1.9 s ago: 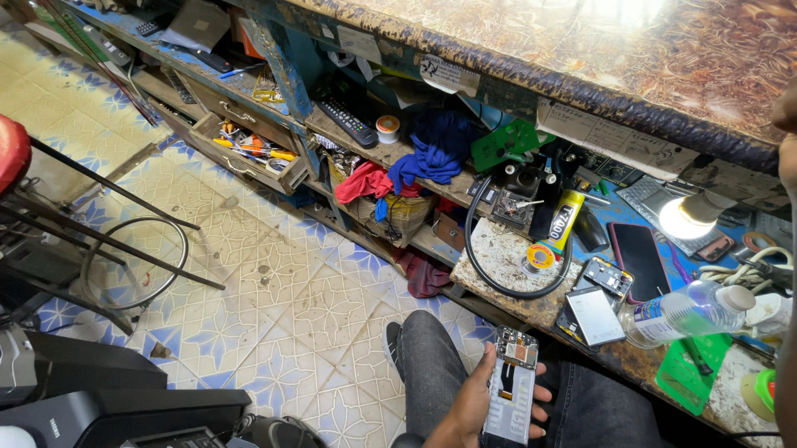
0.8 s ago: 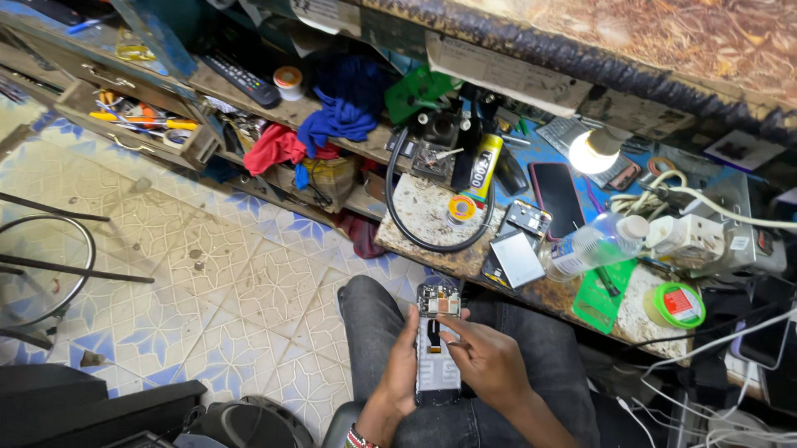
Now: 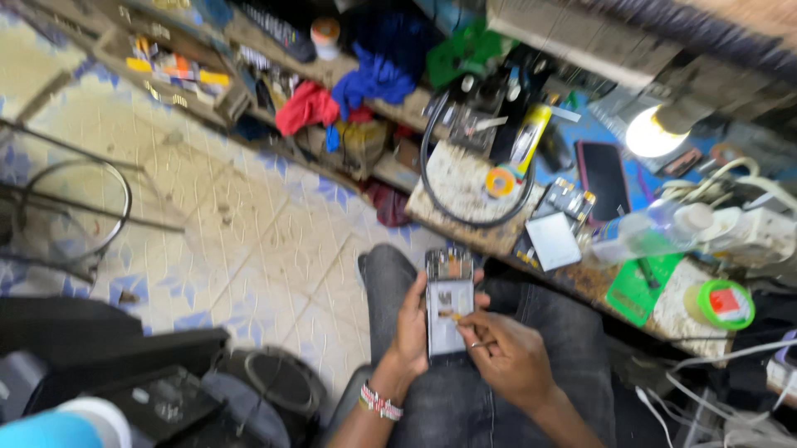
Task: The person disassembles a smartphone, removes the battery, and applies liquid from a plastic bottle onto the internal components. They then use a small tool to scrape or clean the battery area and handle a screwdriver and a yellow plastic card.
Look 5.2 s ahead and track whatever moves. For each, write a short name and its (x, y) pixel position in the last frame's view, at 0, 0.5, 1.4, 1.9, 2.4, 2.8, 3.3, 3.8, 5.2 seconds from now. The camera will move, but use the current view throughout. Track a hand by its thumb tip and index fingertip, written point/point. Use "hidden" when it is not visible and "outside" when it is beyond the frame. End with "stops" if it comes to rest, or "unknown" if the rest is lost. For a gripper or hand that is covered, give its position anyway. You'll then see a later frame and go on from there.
opened smartphone with exposed circuit board: (450, 302) (451, 307) (447, 303) (437, 293) (435, 295) (434, 294) (435, 295) (433, 298) (440, 294)
metal tweezers: (482, 345) (512, 335) (519, 321) (481, 363) (469, 375) (458, 377) (448, 373) (447, 386) (443, 357)
left hand: (425, 275)/(480, 277) (421, 276)/(483, 280) (413, 271)/(482, 272) (402, 268)/(470, 263) (401, 265)/(465, 263) (399, 265)/(463, 264) (401, 266)/(462, 264) (398, 266)/(459, 264) (406, 263)/(466, 265)
right hand: (463, 333)/(463, 324) (488, 321)/(485, 308) (502, 310)/(493, 304) (466, 350)/(465, 332) (463, 353)/(453, 337) (454, 352)/(441, 336) (446, 354)/(437, 336) (447, 360)/(439, 343) (437, 363)/(432, 341)

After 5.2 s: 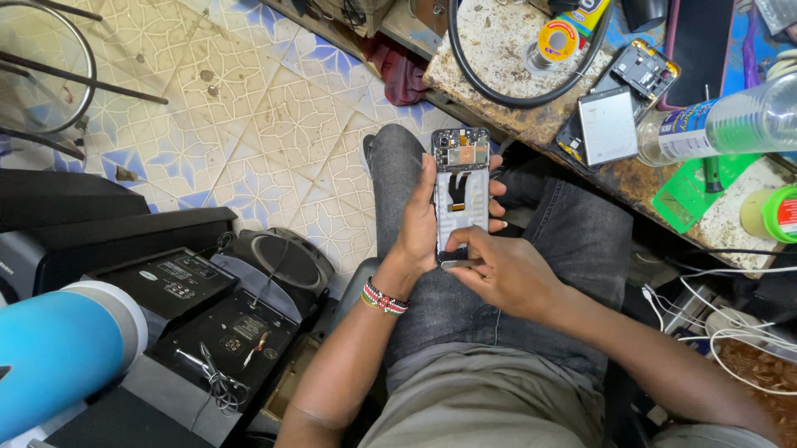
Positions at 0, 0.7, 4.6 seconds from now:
metal tweezers: (460, 264) (457, 262) (483, 257)
left hand: (425, 157)/(496, 162) (423, 157)/(495, 160) (453, 175)/(488, 182)
right hand: (452, 269)/(449, 246) (449, 272)/(447, 256) outside

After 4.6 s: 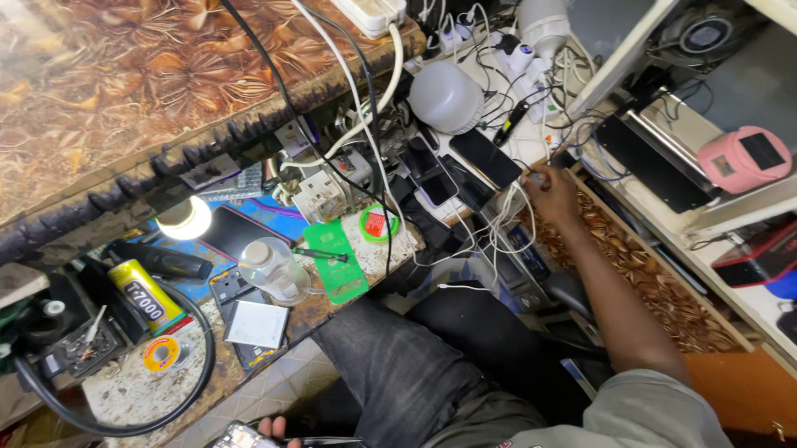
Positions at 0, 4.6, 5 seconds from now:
opened smartphone with exposed circuit board: (245, 439) hidden outside
right hand: (520, 181)/(533, 167) (489, 190)/(512, 162) (483, 190)/(508, 159)

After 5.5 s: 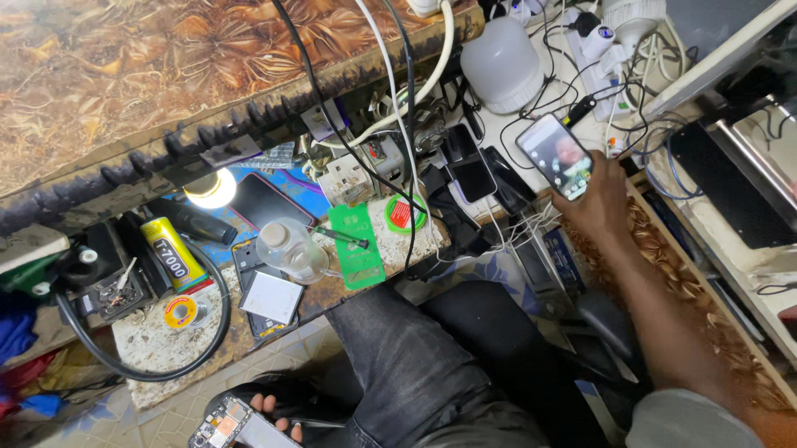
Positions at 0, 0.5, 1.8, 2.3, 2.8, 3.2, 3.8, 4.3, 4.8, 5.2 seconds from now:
opened smartphone with exposed circuit board: (243, 429) (238, 430) outside outside outside outside outside outside outside (186, 428)
metal tweezers: (320, 424) (316, 427) hidden hidden (288, 411) outside (271, 352) (181, 337) (195, 342) (195, 342)
small green-handled screwdriver: (341, 236) (341, 236) (341, 236) (341, 236) (341, 236) (341, 236) (341, 236) (341, 236) (354, 249) (366, 261)
left hand: (230, 433)/(258, 401) (228, 435)/(253, 404) outside/(244, 415) outside/(236, 416) outside/(201, 424) outside/(204, 423) outside/(199, 421) outside/(214, 412) outside/(187, 427) outside/(201, 379)

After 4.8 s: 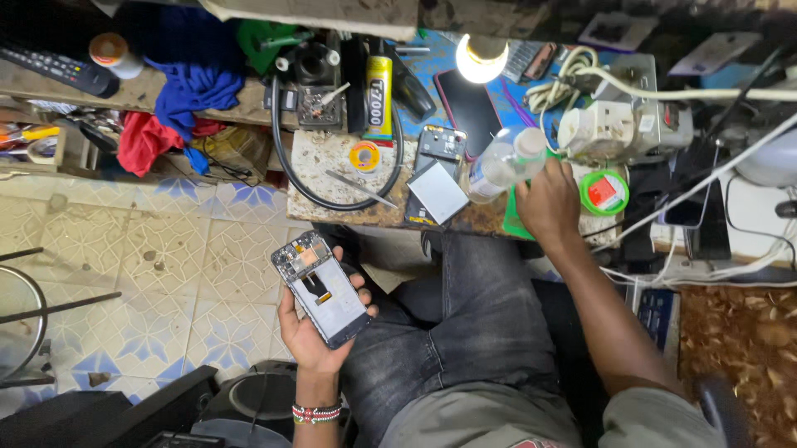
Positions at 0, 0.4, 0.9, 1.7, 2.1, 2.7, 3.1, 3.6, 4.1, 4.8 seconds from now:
opened smartphone with exposed circuit board: (321, 289) (345, 251) (312, 248) (297, 240) (299, 239) (308, 239) (340, 204) (359, 197) (382, 215) (369, 218)
small green-handled screwdriver: (545, 197) (561, 207) (412, 289) (386, 277) (382, 278) (373, 278) (422, 243) (447, 234) (455, 213) (541, 217)
left hand: (284, 287)/(339, 250) (306, 248)/(372, 220) (271, 254)/(338, 213) (259, 254)/(329, 209) (262, 252)/(333, 208) (275, 254)/(340, 215) (306, 217)/(370, 183) (325, 207)/(388, 172) (347, 212)/(412, 195) (331, 215)/(401, 196)
right hand: (524, 183)/(537, 182) (572, 221)/(570, 205) (426, 300)/(422, 293) (394, 281)/(389, 276) (391, 280)/(386, 274) (361, 277)/(379, 278) (431, 252)/(420, 231) (452, 241)/(443, 224) (461, 217)/(452, 208) (549, 223)/(541, 211)

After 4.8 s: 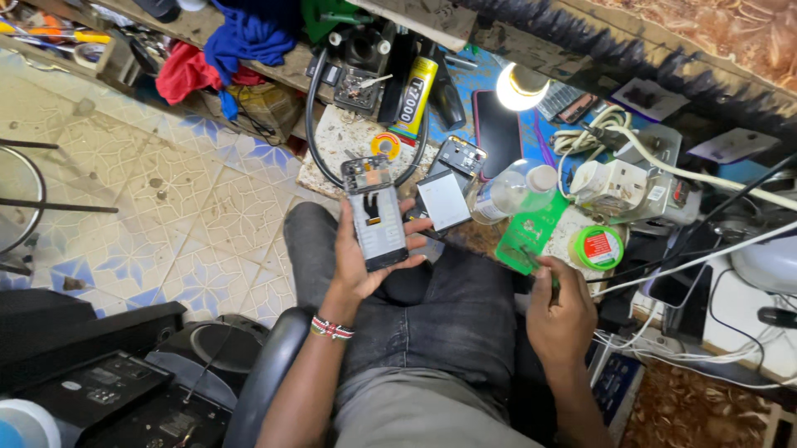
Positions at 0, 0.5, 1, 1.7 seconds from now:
opened smartphone with exposed circuit board: (375, 213) (255, 204) outside outside
left hand: (340, 200)/(411, 201) (214, 203)/(294, 183) outside outside
right hand: (541, 268)/(537, 254) (516, 252)/(517, 224) (383, 244)/(378, 243) outside

